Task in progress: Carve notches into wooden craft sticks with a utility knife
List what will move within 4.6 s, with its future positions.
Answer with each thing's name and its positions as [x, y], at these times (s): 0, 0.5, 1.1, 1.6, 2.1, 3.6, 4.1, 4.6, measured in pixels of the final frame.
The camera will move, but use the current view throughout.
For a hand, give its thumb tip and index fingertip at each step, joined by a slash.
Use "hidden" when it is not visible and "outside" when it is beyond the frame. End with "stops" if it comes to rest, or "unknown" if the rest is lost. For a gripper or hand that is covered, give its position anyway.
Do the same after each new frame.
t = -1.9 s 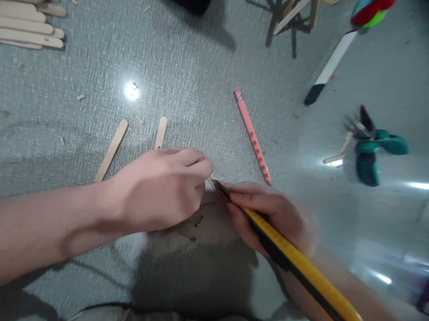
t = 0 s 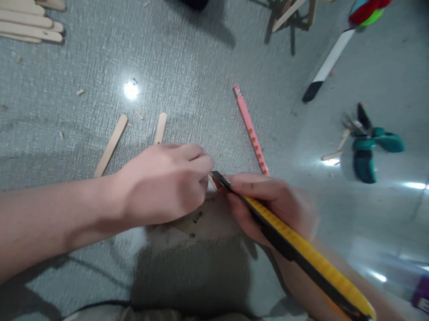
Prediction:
yellow and black utility knife: [292, 244] [289, 242] [283, 247] [279, 247] [284, 248] [285, 245] [286, 247] [303, 252]
right hand: [232, 195]/[232, 191] [228, 195]/[229, 190] [230, 195]/[225, 196] [229, 199]/[224, 199] [231, 199]/[226, 200] [229, 197]/[226, 197] [232, 200]/[233, 209] [239, 206]/[236, 202]

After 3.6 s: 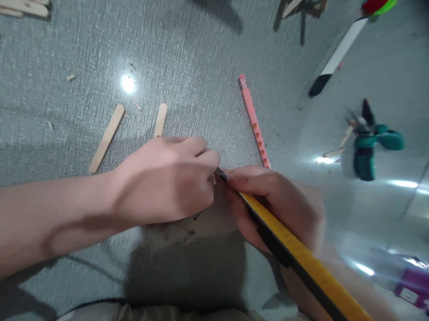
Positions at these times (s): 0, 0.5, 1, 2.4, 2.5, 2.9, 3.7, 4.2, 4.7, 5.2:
yellow and black utility knife: [290, 245] [291, 247] [309, 253] [301, 252] [299, 251] [301, 252] [301, 244] [292, 249] [292, 252] [299, 251]
right hand: [230, 194]/[228, 194] [233, 198]/[235, 207] [240, 203]/[238, 199] [236, 197]/[229, 202] [236, 197]/[230, 203] [236, 198]/[231, 203] [227, 194]/[229, 184] [231, 196]/[223, 196] [237, 198]/[229, 202] [236, 202]/[236, 195]

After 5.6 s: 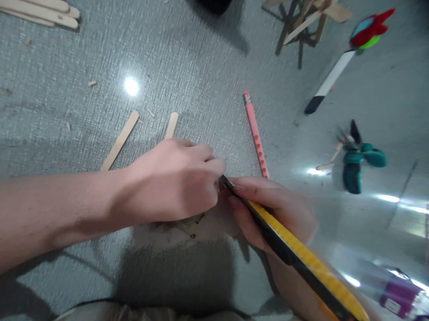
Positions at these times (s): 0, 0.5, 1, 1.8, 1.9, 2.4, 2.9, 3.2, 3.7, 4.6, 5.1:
yellow and black utility knife: [294, 250] [299, 250] [296, 249] [296, 263] [296, 264] [314, 252] [326, 248] [334, 255] [334, 258] [321, 249] [304, 251]
wooden craft stick: hidden hidden hidden [216, 183] [217, 184] [221, 180] [221, 174] [221, 171] [207, 185] [213, 176] [216, 181]
right hand: [233, 199]/[232, 190] [235, 198]/[237, 191] [234, 197]/[233, 194] [237, 204]/[233, 204] [236, 204]/[233, 204] [248, 204]/[261, 195] [249, 198]/[263, 184] [251, 201]/[250, 192] [251, 202]/[249, 195] [243, 199]/[250, 187] [236, 198]/[236, 193]

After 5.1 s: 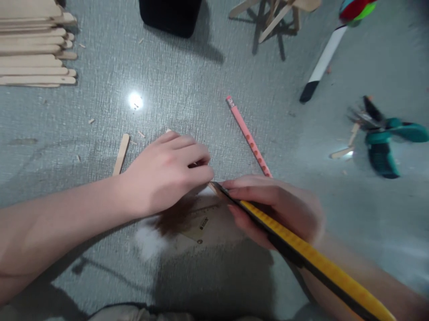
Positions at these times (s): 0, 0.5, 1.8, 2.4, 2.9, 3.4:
yellow and black utility knife: [300, 252] [278, 248] [269, 257] [264, 261] [249, 266] [237, 245]
left hand: [202, 169]/[202, 177] [204, 171]/[199, 184] [206, 170]/[201, 182] [202, 173]/[201, 186] [201, 175]/[200, 185] [203, 173]/[201, 183]
right hand: [234, 202]/[227, 199] [227, 203]/[221, 200] [228, 208]/[216, 208] [227, 209]/[219, 211] [225, 207]/[218, 220] [218, 196]/[215, 194]

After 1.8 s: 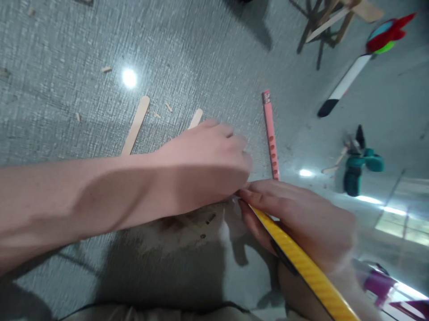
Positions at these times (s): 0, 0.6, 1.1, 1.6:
yellow and black utility knife: [295, 259] [283, 261] [268, 266] [256, 244]
left hand: [226, 161]/[215, 174] [219, 164]/[215, 178] [216, 166]/[212, 177] [225, 164]/[217, 175]
right hand: [243, 205]/[236, 203] [240, 205]/[234, 207] [241, 204]/[232, 216] [235, 191]/[235, 188]

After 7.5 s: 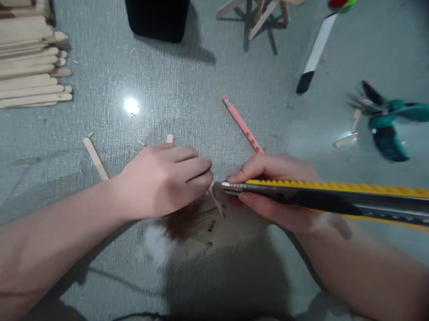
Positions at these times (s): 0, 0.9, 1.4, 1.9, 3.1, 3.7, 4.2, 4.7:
yellow and black utility knife: [322, 197] [335, 208] [330, 204] [329, 201] [331, 200] [337, 177] [282, 170] [302, 176]
wooden craft stick: hidden [218, 203] [220, 203] [220, 202] [219, 203] [231, 207] [245, 218] [230, 196]
right hand: [236, 193]/[235, 193] [244, 201]/[239, 205] [245, 203]/[243, 207] [246, 202]/[244, 205] [246, 204]/[248, 207] [263, 195]/[259, 189] [271, 185]/[254, 187] [271, 185]/[256, 176]

